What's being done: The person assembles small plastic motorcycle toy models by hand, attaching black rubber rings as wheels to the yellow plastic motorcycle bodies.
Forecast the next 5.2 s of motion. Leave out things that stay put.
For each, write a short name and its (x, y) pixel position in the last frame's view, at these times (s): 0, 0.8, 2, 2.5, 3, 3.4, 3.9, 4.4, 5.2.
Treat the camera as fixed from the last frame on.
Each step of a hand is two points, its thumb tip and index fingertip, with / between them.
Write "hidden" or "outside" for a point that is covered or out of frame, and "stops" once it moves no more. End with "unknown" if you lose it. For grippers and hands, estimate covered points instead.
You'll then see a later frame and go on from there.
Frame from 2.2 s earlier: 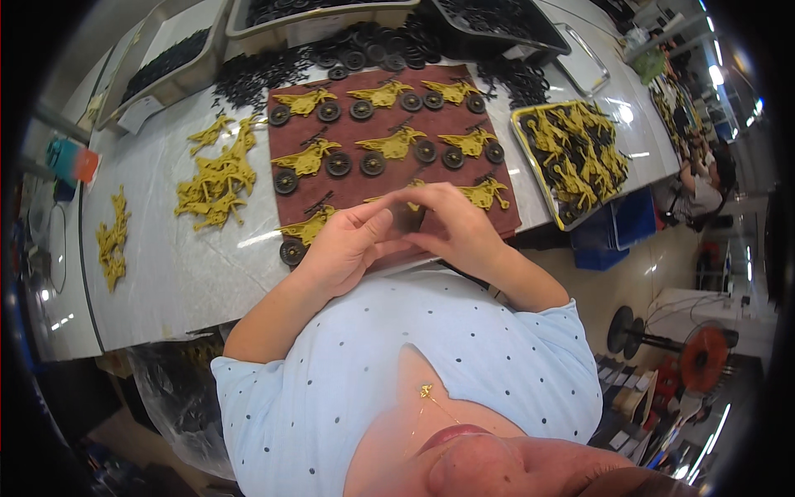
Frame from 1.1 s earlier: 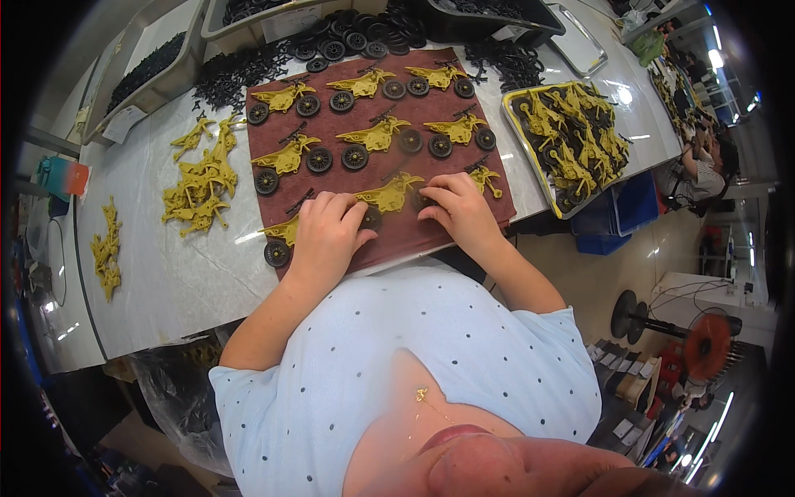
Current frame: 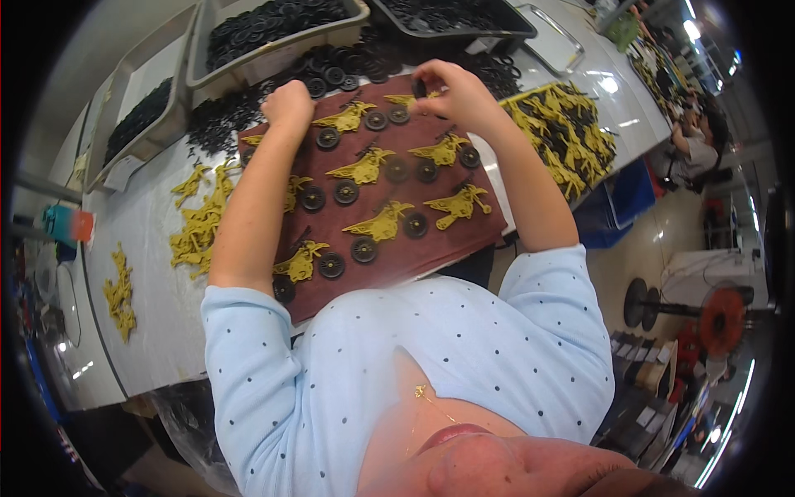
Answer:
black toy wheel: (420, 88) (483, 211) (488, 207) stops
bunch of small black plastic parts: hidden hidden (213, 130) (227, 100) (205, 105) (210, 111) (216, 110) (200, 118) (188, 120)
left hand: (312, 103)/(297, 96) (433, 240)/(439, 214) (260, 107)/(242, 87) (243, 97)/(239, 93) (199, 100)/(206, 98) (199, 103)/(211, 101) (205, 101)/(217, 106) (192, 103)/(202, 103) (184, 108)/(193, 107)
right hand: (413, 110)/(418, 76) (474, 227)/(482, 198) (521, 180)/(528, 170) (522, 182)/(526, 173) (522, 181)/(525, 173) (520, 181)/(523, 173) (524, 183)/(528, 174) (519, 208)/(506, 209) (530, 231)/(514, 246)

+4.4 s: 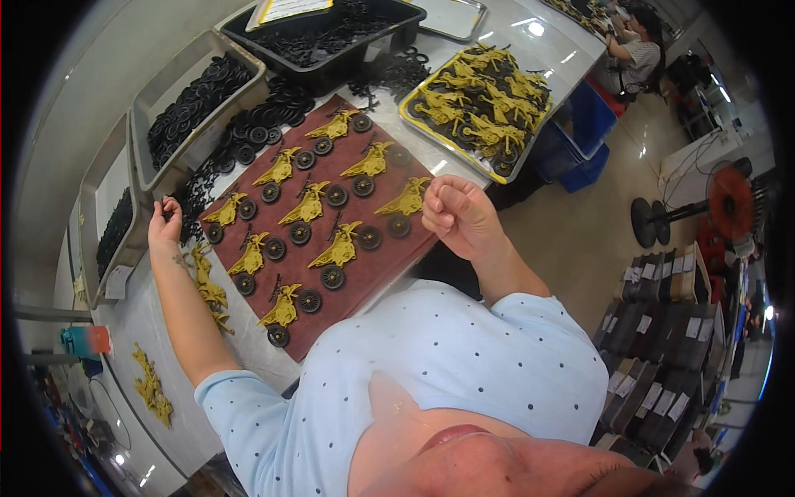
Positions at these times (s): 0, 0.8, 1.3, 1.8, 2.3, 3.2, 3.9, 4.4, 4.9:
bunch of small black plastic parts: (168, 211) (158, 216) (157, 215) (169, 215) (234, 210) hidden hidden hidden hidden
left hand: (155, 201)/(163, 198) (150, 207)/(157, 204) (152, 205)/(156, 203) (161, 201)/(164, 197) (219, 192)/(237, 190) (388, 222)/(401, 212) (389, 215)/(404, 203) (407, 208)/(389, 218) (401, 209)/(396, 212)
right hand: (446, 185)/(435, 191) (452, 203)/(448, 223) (449, 202)/(442, 221) (454, 197)/(446, 197) (388, 205)/(372, 190) (428, 215)/(422, 207) (430, 224)/(435, 219) (430, 218)/(434, 216) (431, 214)/(435, 210)

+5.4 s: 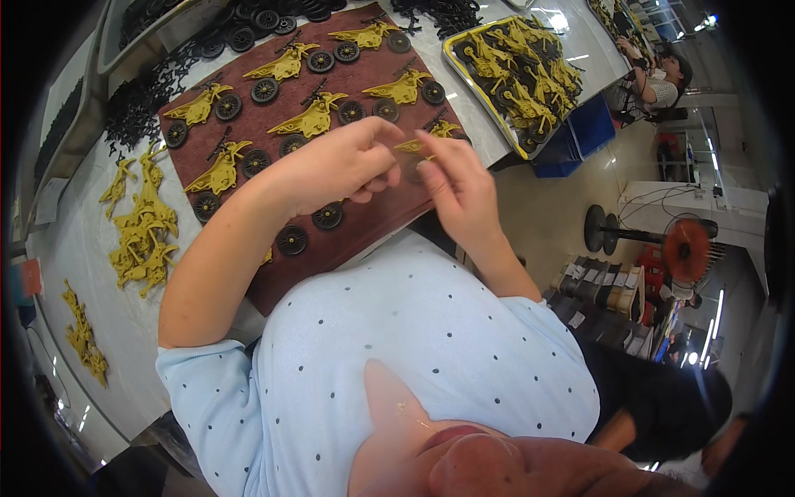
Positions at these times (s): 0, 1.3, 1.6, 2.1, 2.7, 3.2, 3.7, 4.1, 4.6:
small black plastic kickstand: hidden hidden hidden hidden hidden hidden (280, 210) (260, 214) (259, 181)
left hand: (383, 158)/(399, 143) (324, 185)/(333, 171) (321, 196)/(341, 177) (342, 191)/(327, 187) (344, 189)/(325, 187) (333, 169)/(344, 156) (272, 162)/(308, 188) (250, 219)/(273, 213) (204, 174)/(233, 168)
right hand: (427, 161)/(428, 132) (371, 205)/(368, 189) (376, 204)/(381, 198) (369, 196)/(378, 192) (374, 191)/(381, 189) (370, 193)/(376, 189) (293, 221)/(282, 197) (271, 221)/(260, 206) (226, 184)/(219, 175)

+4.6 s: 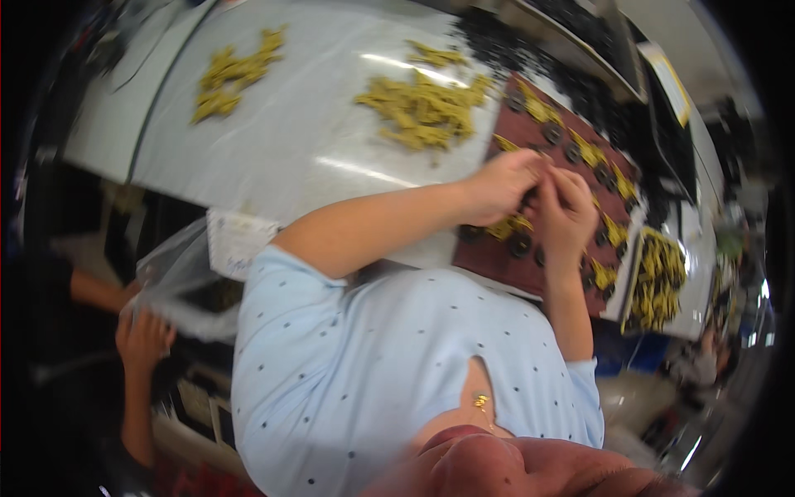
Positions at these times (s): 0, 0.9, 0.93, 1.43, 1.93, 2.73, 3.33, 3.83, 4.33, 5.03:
bunch of small black plastic parts: hidden hidden hidden (432, 152) (396, 163) hidden hidden hidden hidden hidden
small black plastic kickstand: (566, 203) (588, 180) (589, 180) (608, 236) (590, 246) (511, 244) (504, 241) stops
left hand: (542, 155)/(551, 174) (541, 155)/(544, 175) (533, 141)/(539, 161) (438, 118)/(434, 148) (397, 138)/(413, 138) (474, 211)/(465, 195) (480, 210)/(466, 199) (487, 212)/(476, 204) (483, 212)/(478, 209) (503, 202)/(491, 192)
right hand: (544, 176)/(543, 166) (584, 179)/(585, 172) (587, 184)/(588, 178) (599, 237)/(601, 230) (577, 244)/(582, 241) (507, 247)/(507, 241) (501, 240)/(507, 245) (505, 240)/(509, 245) (503, 247)/(509, 251) (512, 234)/(520, 240)

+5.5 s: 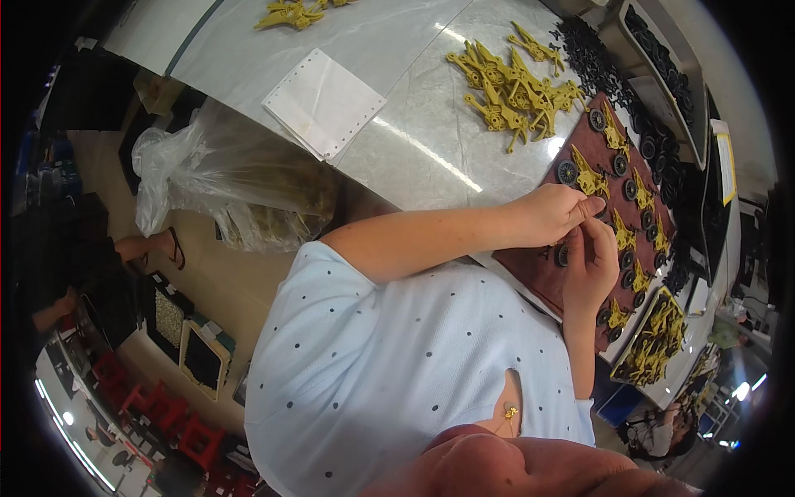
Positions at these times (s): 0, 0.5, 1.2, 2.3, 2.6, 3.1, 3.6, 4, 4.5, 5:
bunch of small black plastic parts: hidden (564, 223) hidden hidden hidden hidden hidden hidden (603, 213) hidden
small black plastic kickstand: hidden (571, 216) (587, 219) (584, 196) (581, 200) (576, 198) (579, 200) hidden hidden hidden
small black plastic kickstand: hidden hidden hidden hidden hidden hidden hidden hidden (609, 214) (643, 241)
left hand: (601, 205)/(581, 221) (587, 181)/(585, 227) (589, 203)/(593, 219) (571, 170)/(563, 154) (578, 171)/(568, 157) (578, 172)/(571, 159) (579, 170)/(570, 156) (627, 164)/(601, 168) (642, 188)/(616, 216) (639, 216)/(625, 220)
right hand: (571, 229)/(579, 219) (571, 227)/(575, 214) (584, 231)/(595, 211) (589, 201)/(588, 205) (587, 206)/(588, 206) (578, 202)/(582, 208) (582, 201)/(579, 213) (607, 203)/(602, 198) (609, 222)/(614, 211) (642, 247)/(643, 243)

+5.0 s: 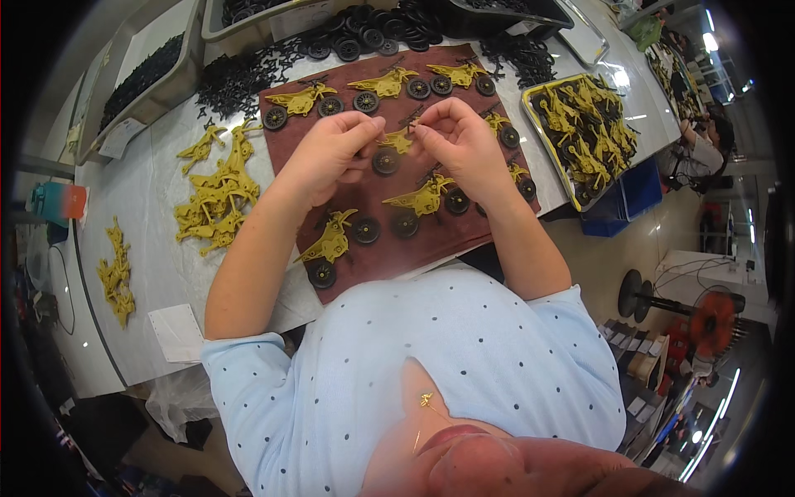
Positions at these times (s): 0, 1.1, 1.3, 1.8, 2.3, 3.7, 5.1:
small black plastic kickstand: (411, 125) (428, 147) (428, 150) (428, 150) (429, 149) hidden hidden
left hand: (379, 120)/(382, 136) (393, 137)/(383, 134) stops
right hand: (415, 133)/(416, 125) (433, 152)/(434, 145) (434, 153)/(437, 152) (429, 154)/(437, 154) (434, 150)/(443, 149) (480, 144)/(482, 122) (495, 148)/(500, 150)

